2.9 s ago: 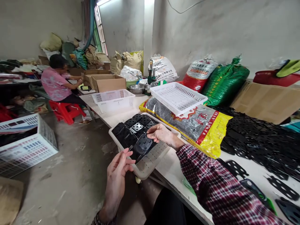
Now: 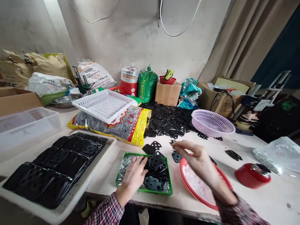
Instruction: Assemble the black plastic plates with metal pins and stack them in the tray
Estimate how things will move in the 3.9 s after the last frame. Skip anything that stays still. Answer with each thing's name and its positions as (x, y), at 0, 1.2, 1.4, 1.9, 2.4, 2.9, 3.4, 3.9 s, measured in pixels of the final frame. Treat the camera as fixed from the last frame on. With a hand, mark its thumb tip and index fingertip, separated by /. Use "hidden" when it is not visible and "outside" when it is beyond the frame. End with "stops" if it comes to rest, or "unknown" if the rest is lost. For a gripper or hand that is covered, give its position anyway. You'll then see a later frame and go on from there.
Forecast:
black hinged plates: hidden (142, 161) (141, 159) (144, 164) (140, 160) (142, 163) (133, 162) (142, 164)
left hand: (144, 168)/(148, 158) (142, 162)/(139, 153) (140, 167)/(139, 157) (143, 160)/(143, 157) (136, 158)/(137, 157) (138, 159)/(140, 159) (130, 157)/(134, 158) (139, 162)/(141, 163)
right hand: (169, 150)/(167, 150) (147, 159)/(145, 146) (146, 164)/(141, 151) (147, 153)/(142, 151) (156, 165)/(154, 159) (156, 159)/(152, 157) (178, 160)/(174, 161) unknown

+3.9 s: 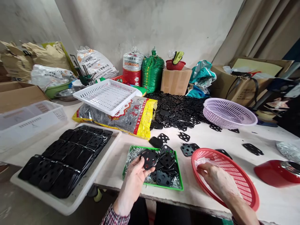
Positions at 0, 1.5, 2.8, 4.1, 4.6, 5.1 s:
black hinged plates: (149, 159) (132, 161) (148, 163) (157, 167) (154, 165) (146, 164)
left hand: (146, 157)/(147, 157) (133, 155)/(131, 155) (145, 156)/(146, 157) (157, 160)/(155, 158) (155, 161)/(152, 158) (145, 159)/(144, 157)

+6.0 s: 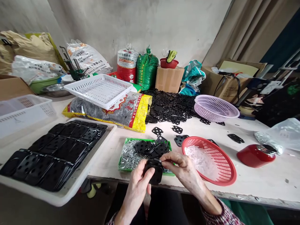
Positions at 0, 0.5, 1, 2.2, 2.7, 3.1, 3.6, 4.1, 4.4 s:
black hinged plates: (154, 171) (156, 180) (153, 176) hidden (126, 164) (131, 165) (143, 169) (147, 167) (149, 168)
metal pin: hidden hidden hidden hidden hidden (141, 156) (148, 154) (150, 155) (151, 155)
right hand: (162, 161)/(160, 163) (161, 169)/(156, 162) (161, 162)/(153, 160) (146, 160)/(143, 163) (142, 159)/(141, 163) (141, 154)/(141, 154) (149, 151)/(151, 153) (153, 154)/(152, 152) (154, 155)/(153, 150)

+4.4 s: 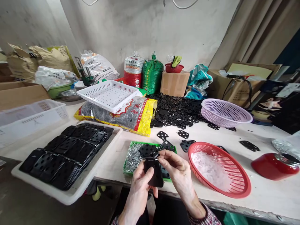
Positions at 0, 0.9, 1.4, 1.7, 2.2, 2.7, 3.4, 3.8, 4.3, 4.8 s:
black hinged plates: (154, 173) (149, 169) (134, 172) (130, 172) (121, 170) (138, 162) (144, 163) (144, 163) (140, 160) (113, 154)
left hand: (154, 166)/(156, 161) (142, 163)/(148, 157) (131, 164)/(141, 162) (123, 162)/(134, 154) (125, 162)/(127, 155) (147, 164)/(140, 150) (152, 165)/(146, 150) (150, 165)/(145, 150) (150, 163)/(145, 146) (129, 158)/(129, 142)
right hand: (159, 159)/(158, 154) (158, 163)/(153, 149) (141, 161)/(135, 154) (143, 158)/(138, 152) (144, 163)/(141, 169) (149, 158)/(146, 159) (157, 160)/(151, 153) (157, 159)/(149, 151) (148, 157)/(144, 153) (124, 156)/(117, 154)

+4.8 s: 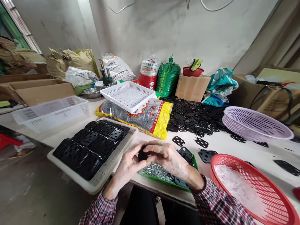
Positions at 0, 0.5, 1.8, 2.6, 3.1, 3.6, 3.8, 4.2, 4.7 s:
black hinged plates: (143, 154) (137, 152) (132, 132) (127, 135) stops
left hand: (150, 159)/(149, 143) (142, 157)/(142, 141) (136, 132)/(137, 128) (132, 131)/(132, 128) (127, 130)/(126, 126) (149, 150)/(152, 147) (164, 170)/(168, 164) (157, 164)/(158, 156) (170, 161)/(168, 153)
right hand: (147, 157)/(140, 154) (139, 153)/(133, 146) (132, 135)/(127, 132) (137, 134)/(134, 130) (150, 130)/(146, 124) (167, 151)/(166, 150) (162, 161)/(164, 154) (167, 159)/(165, 151) (176, 161)/(170, 149)

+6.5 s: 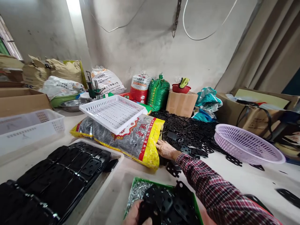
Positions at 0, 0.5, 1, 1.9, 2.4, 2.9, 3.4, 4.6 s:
black perforated plate: hidden hidden hidden (152, 212) (174, 219) outside outside hidden
black plastic plate: hidden hidden hidden (176, 169) (188, 217) outside outside hidden

